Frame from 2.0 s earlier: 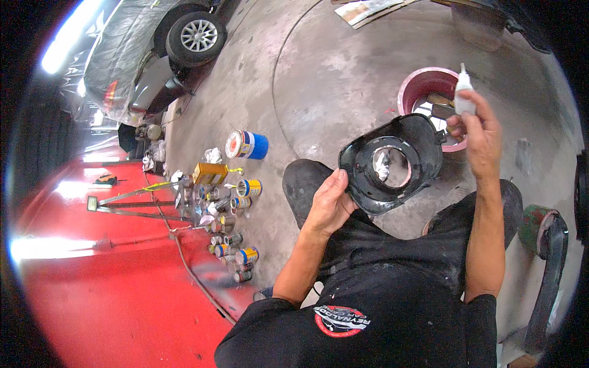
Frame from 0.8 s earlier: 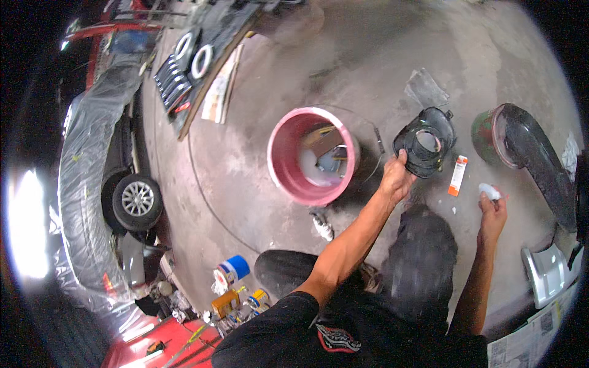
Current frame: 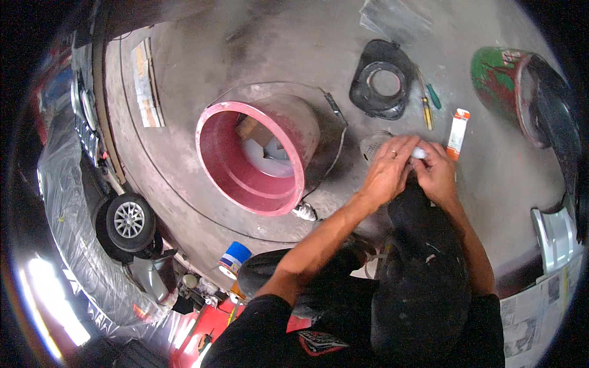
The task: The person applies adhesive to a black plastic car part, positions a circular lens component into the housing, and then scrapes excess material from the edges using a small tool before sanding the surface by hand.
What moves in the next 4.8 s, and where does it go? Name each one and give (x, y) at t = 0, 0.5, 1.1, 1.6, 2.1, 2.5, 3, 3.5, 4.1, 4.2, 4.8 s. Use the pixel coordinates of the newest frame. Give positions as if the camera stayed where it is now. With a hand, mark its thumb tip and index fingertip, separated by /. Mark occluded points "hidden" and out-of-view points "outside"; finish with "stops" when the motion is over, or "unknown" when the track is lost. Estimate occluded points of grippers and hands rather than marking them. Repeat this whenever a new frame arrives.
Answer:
small white glue bottle: (418, 153) (422, 161) (425, 159) (423, 169) (429, 174) (455, 172) (496, 147) (486, 154) (475, 153) (475, 152) hidden
small white glue cap: (454, 176) (453, 175) (447, 165) (439, 170) (443, 174) (475, 177) (512, 164) (504, 171) hidden hidden hidden
white and orange glue box: (457, 134) (457, 134) (457, 134) (457, 134) (457, 134) (457, 134) (464, 126) (463, 148) (460, 141) (461, 140) (466, 143)
left hand: (408, 165)/(412, 139) (422, 169)/(424, 153) (414, 165)/(425, 152) (422, 179)/(429, 166) (422, 183)/(430, 166) (450, 182)/(451, 142) (462, 149)/(451, 122) (456, 158)/(461, 135) (455, 159)/(463, 138) (457, 158)/(465, 137) (462, 161)/(471, 139)
right hand: (416, 159)/(420, 144) (454, 180)/(460, 170) (454, 171)/(450, 158) (443, 173)/(441, 165) (442, 177)/(442, 169) (467, 178)/(468, 169) (504, 164)/(509, 152) (497, 173)/(502, 157) (475, 164)/(482, 141) (475, 166)/(485, 144) (481, 156)/(483, 146)

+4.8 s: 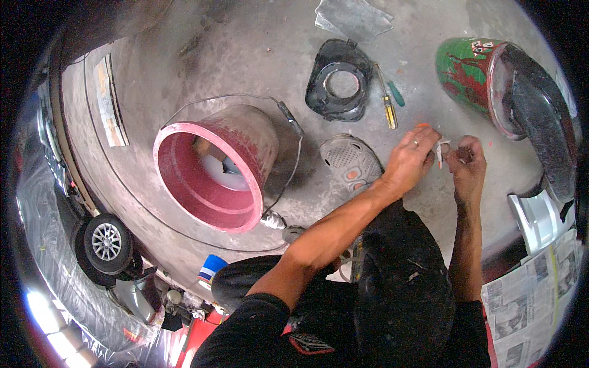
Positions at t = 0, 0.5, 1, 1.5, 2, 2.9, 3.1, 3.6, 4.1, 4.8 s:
black plastic fog light housing: (340, 80) (340, 80) (340, 80) (340, 80) (340, 80) (268, 32) (172, 221) (238, 346) (249, 340) (226, 352)
white and orange glue box: (433, 141) (446, 109) (443, 105) (443, 105) (443, 105) hidden hidden hidden hidden hidden
left hand: (430, 157)/(438, 135) (439, 123)/(439, 89) (328, 129)/(335, 137) (343, 151)/(350, 137) (337, 205)/(340, 202) (250, 263)/(261, 259) (207, 308)/(207, 292) (261, 358)/(253, 346) (251, 365)/(242, 356) (237, 359)/(230, 363)
right hand: (450, 150)/(452, 140) (462, 113)/(460, 107) (465, 124)/(471, 117) (421, 147)/(419, 137) (382, 99)/(386, 90) outside (88, 227)/(66, 168) outside/(186, 359) outside/(213, 352) outside

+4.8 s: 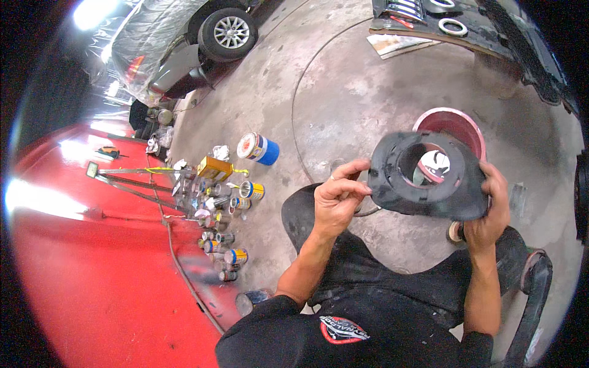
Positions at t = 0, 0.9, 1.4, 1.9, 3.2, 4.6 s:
black plastic fog light housing: (428, 175) (421, 162) (419, 156) (429, 158) (425, 152) (427, 162)
left hand: (364, 187)/(367, 179) (383, 160)/(384, 149) (390, 169)/(389, 160) (401, 172)/(397, 166) (407, 177)/(398, 169) (420, 189)/(413, 182)
right hand: (472, 189)/(484, 184) (477, 161)/(476, 138) (469, 165)/(463, 130) (461, 159)/(468, 131) (454, 147)/(465, 128) (418, 160)/(431, 154)

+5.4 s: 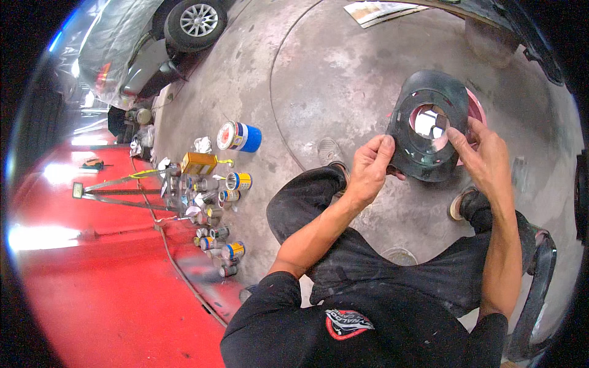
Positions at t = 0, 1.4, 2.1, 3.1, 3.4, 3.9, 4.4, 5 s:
black plastic fog light housing: (428, 126) (418, 162) (447, 118) (418, 136) (418, 136) (418, 132) (404, 118) (399, 115)
left hand: (387, 138)/(403, 147) (363, 121)/(353, 106) (403, 202)/(383, 140) (420, 163)/(411, 147) (423, 164)/(415, 145) (410, 156)/(413, 139) (368, 123)/(387, 117) (355, 98)/(388, 104)
right hand: (454, 131)/(463, 125) (432, 152)/(442, 138) (459, 122)/(468, 114) (433, 139)/(444, 143) (432, 139)/(444, 142) (434, 140)/(446, 137) (501, 246)/(518, 210) (489, 211)/(489, 215)

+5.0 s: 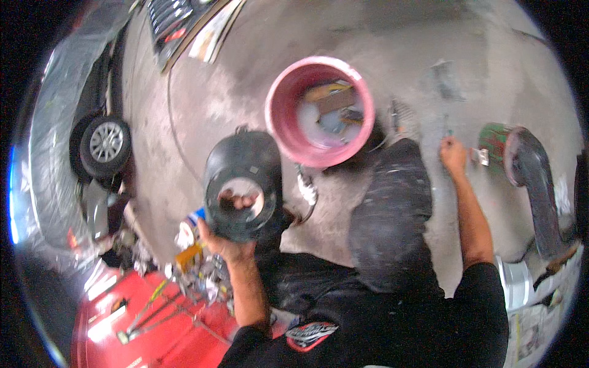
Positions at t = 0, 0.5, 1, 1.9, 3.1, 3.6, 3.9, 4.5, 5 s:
black plastic fog light housing: (243, 187) (190, 199) (200, 200) (187, 204) (281, 259) (289, 253) (288, 254) (287, 259) (281, 263)
red utility knife: (173, 36) (173, 36) (173, 36) (194, 27) (280, 260) (279, 259) (275, 258) (276, 258) (285, 252)
left hand: (196, 218)/(225, 191) (170, 239)/(177, 211) (185, 237)/(194, 209) (179, 245)/(181, 218) (249, 281)/(277, 253) (259, 277)/(294, 247) (260, 276)/(298, 248) (255, 282)/(295, 250) (242, 284)/(282, 250)
right hand: (445, 142)/(448, 144) (436, 119)/(439, 125) (237, 17)/(253, 9) (206, 22)/(202, 21) (290, 268)/(282, 254) (285, 262)/(286, 257) (280, 262)/(286, 256) (281, 261)/(282, 253) (293, 259)/(293, 254)

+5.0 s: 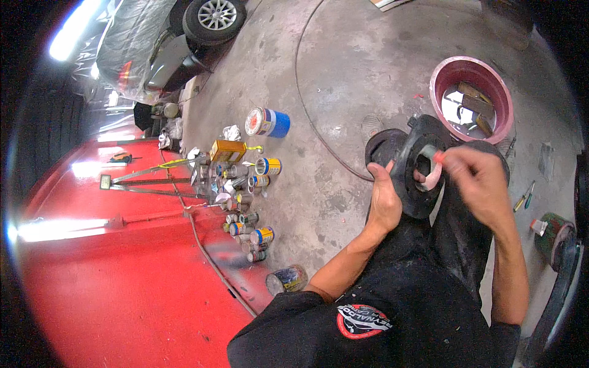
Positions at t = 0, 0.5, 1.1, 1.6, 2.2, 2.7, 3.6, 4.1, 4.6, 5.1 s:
red utility knife: (438, 157) (448, 143) (435, 148) (432, 153) (442, 149) (434, 155) (418, 182) (434, 152) (424, 155) (421, 155)
left hand: (369, 162)/(417, 162) (366, 166)/(415, 166) (365, 174)/(413, 170) (360, 170)/(402, 166) (349, 172)/(400, 161) (365, 196)/(407, 169) (366, 187)/(408, 169) (355, 188)/(411, 168) (357, 185)/(413, 166) (362, 185)/(413, 167)
right hand: (449, 163)/(443, 164) (460, 158)/(454, 143) (448, 155)/(441, 149) (444, 167)/(435, 161) (453, 158)/(441, 154) (445, 163)/(438, 156) (438, 171)/(428, 162) (447, 161)/(439, 156) (438, 161)/(431, 155) (437, 163)/(431, 151)

